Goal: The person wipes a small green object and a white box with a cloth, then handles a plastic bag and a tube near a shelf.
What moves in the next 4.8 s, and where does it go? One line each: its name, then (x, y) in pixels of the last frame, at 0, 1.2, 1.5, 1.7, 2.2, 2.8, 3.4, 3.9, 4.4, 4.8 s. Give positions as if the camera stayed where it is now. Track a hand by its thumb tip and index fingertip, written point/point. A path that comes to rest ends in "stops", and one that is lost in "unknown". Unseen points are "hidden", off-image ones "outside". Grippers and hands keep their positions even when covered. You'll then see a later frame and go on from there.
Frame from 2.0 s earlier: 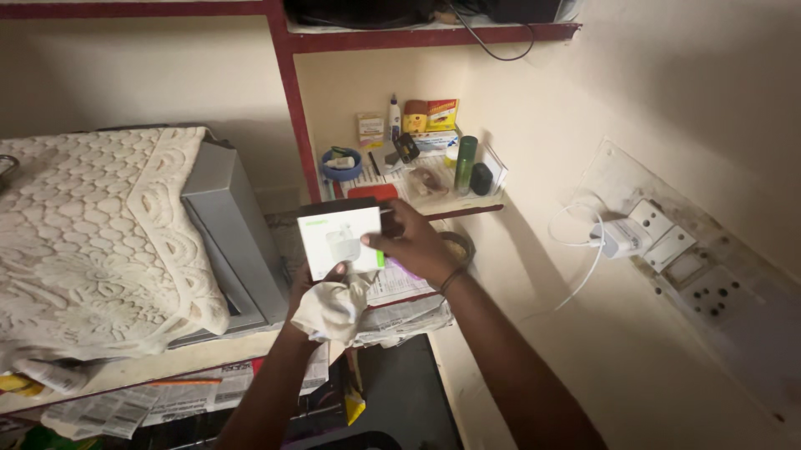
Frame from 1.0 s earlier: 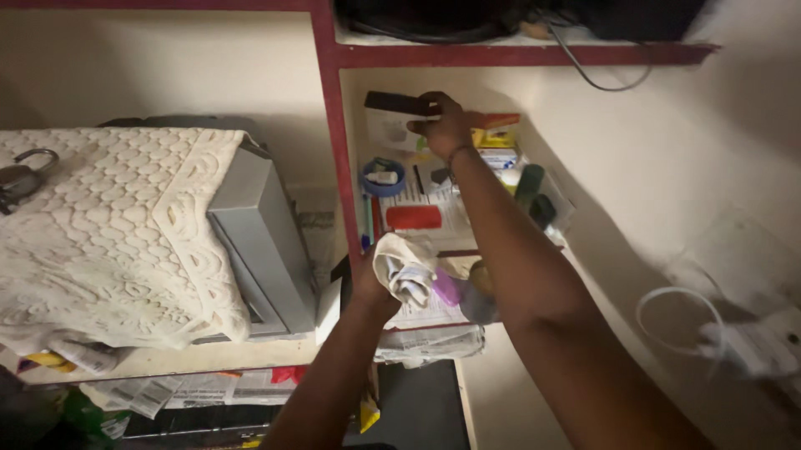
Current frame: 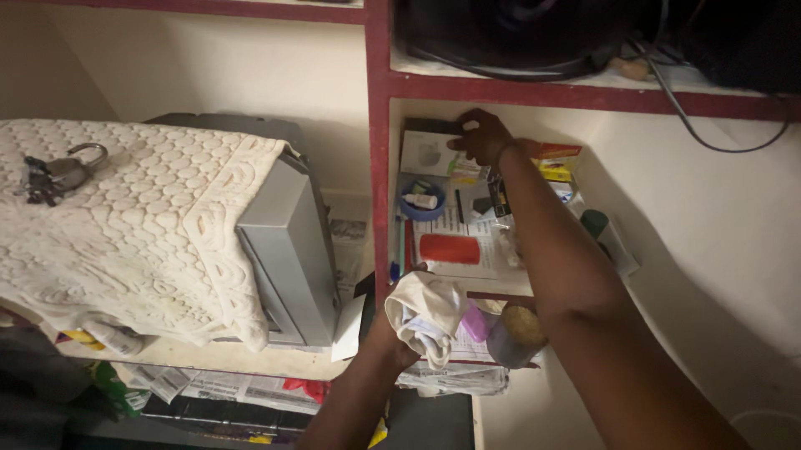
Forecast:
white wiping cloth: (425, 315) (423, 345) (406, 341) (393, 351) (352, 387) outside outside outside (42, 415) (101, 369)
left hand: (411, 280)/(434, 290) (425, 310)/(441, 328) (398, 308)/(416, 325) (387, 316)/(406, 333) (347, 347)/(366, 365) (241, 414)/(264, 431) outside outside (41, 405)/(64, 395) (120, 350)/(99, 342)
right hand: (449, 146)/(455, 127) (441, 150)/(463, 133) (481, 137)/(485, 143) (471, 249)/(469, 252) (420, 372)/(428, 365) (363, 428)/(363, 416) outside outside (52, 403)/(76, 380) (106, 355)/(125, 347)

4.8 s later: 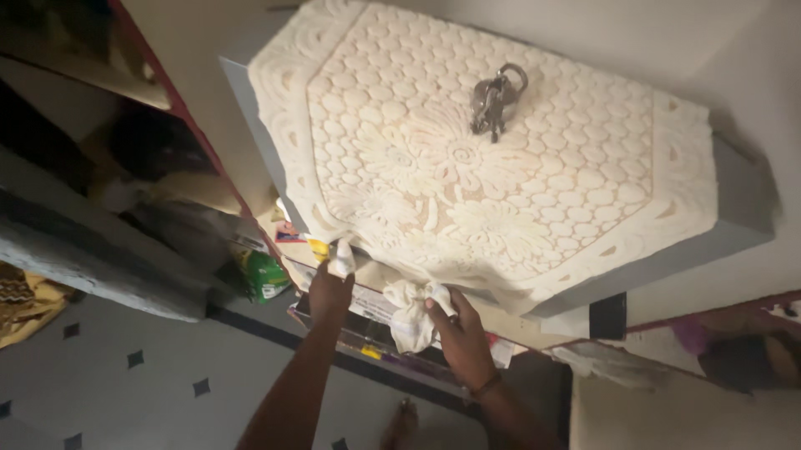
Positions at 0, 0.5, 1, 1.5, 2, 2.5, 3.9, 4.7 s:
white wiping cloth: (414, 314) (431, 338) (418, 393) (485, 418) outside outside outside outside
white tube-shaped bottle with red and orange label: (342, 257) (358, 267) (425, 341) outside outside outside outside outside
left hand: (353, 275)/(327, 260) (371, 278)/(356, 273) (419, 367)/(417, 326) (481, 448)/(473, 422) outside outside outside outside
right hand: (429, 303)/(428, 295) (451, 328)/(458, 317) (417, 388)/(446, 347) (493, 410)/(508, 369) outside/(645, 449) outside outside outside

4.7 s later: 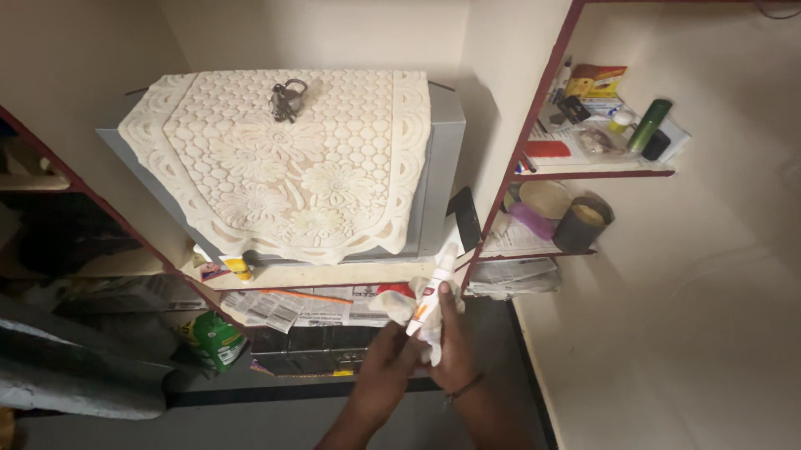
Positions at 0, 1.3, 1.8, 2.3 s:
white wiping cloth: (419, 315) (445, 322) (452, 300) (455, 299)
white tube-shaped bottle with red and orange label: (431, 295) (426, 301) (420, 358) (454, 363)
left hand: (418, 340)/(421, 324) (436, 311)/(424, 298) (420, 314)/(443, 340) (452, 362)/(462, 355)
right hand: (418, 331)/(443, 290) (447, 316)/(436, 304) (474, 286)/(449, 285) (466, 283)/(452, 275)

